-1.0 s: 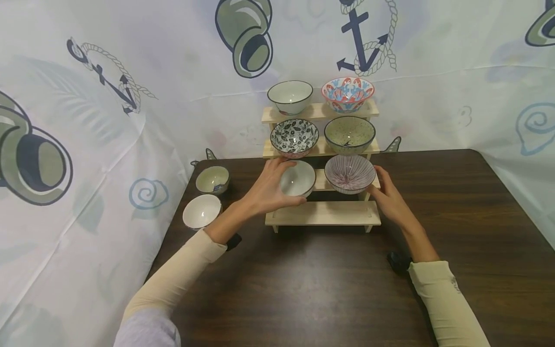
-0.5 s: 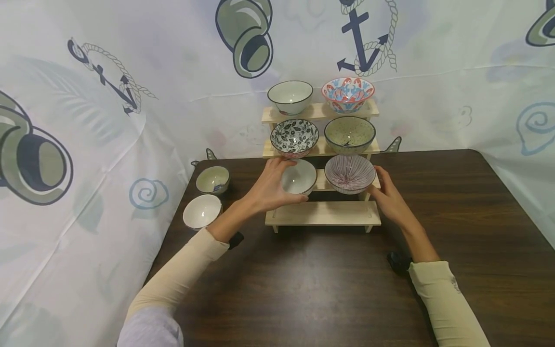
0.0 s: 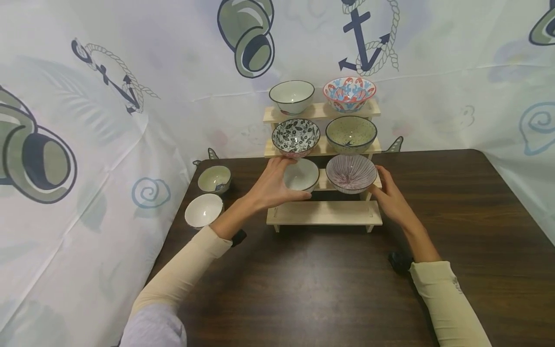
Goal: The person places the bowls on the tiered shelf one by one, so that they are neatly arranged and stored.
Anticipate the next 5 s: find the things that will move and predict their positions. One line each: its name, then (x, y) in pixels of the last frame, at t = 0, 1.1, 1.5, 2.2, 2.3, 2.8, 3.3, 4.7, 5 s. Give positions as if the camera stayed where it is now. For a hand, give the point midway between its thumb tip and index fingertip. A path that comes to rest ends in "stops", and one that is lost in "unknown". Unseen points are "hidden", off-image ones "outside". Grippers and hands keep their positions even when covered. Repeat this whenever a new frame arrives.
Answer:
left hand: (296, 177) (298, 179) (291, 177) (275, 178) (273, 179) (262, 181) (251, 184) (231, 195) (225, 196)

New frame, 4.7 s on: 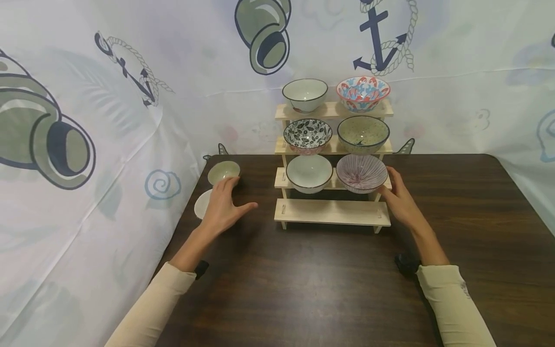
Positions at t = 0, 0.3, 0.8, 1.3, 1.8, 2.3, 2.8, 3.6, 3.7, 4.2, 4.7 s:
white bowl with patterned outside: (212, 205) (212, 205) (212, 205) (212, 205) (212, 205) (214, 203) (214, 203) (217, 195) (218, 195) (219, 193) (225, 190)
left hand: (241, 191) (235, 191) (227, 193) (223, 196) (220, 199) (219, 202) (218, 202) (217, 192) (217, 192) (219, 191) (227, 188)

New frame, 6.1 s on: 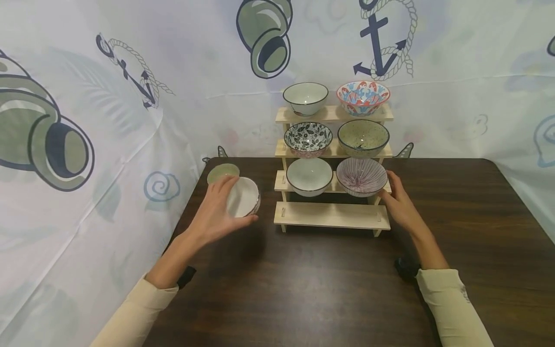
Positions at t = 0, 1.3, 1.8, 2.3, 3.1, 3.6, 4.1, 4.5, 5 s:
white bowl with patterned outside: (240, 199) (257, 208) (268, 212) (279, 218) (302, 222) (315, 222) (328, 225) (337, 225) (343, 223)
left hand: (241, 197) (259, 208) (271, 213) (282, 219) (305, 225) (317, 226) (329, 228) (338, 228) (344, 228)

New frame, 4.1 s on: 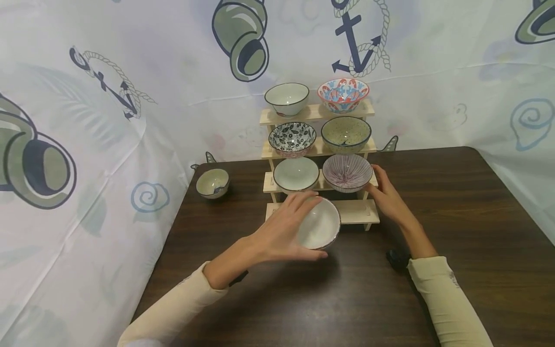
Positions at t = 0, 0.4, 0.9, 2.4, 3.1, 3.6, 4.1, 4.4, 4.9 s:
white bowl with patterned outside: (316, 223) (325, 222) (331, 220) (345, 216) (348, 213) stops
left hand: (317, 226) (326, 225) (332, 224) (345, 219) (347, 217) (348, 215) (349, 215) (343, 213) (334, 217)

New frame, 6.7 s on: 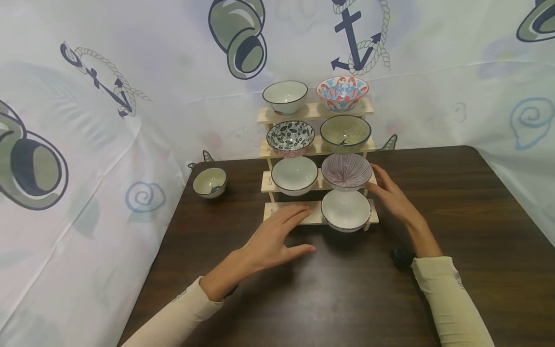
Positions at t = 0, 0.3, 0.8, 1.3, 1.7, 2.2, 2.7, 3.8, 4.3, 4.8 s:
left hand: (305, 230) (300, 230) (291, 228) (280, 222) (272, 215) (261, 202) (249, 191) (236, 183) (234, 181) (227, 179)

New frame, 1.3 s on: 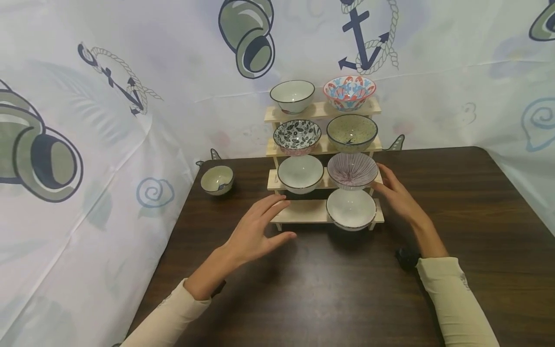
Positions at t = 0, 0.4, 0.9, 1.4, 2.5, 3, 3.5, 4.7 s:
left hand: (286, 219) (277, 212) (267, 200) (255, 188) (243, 181) (240, 178) (234, 177) (221, 176)

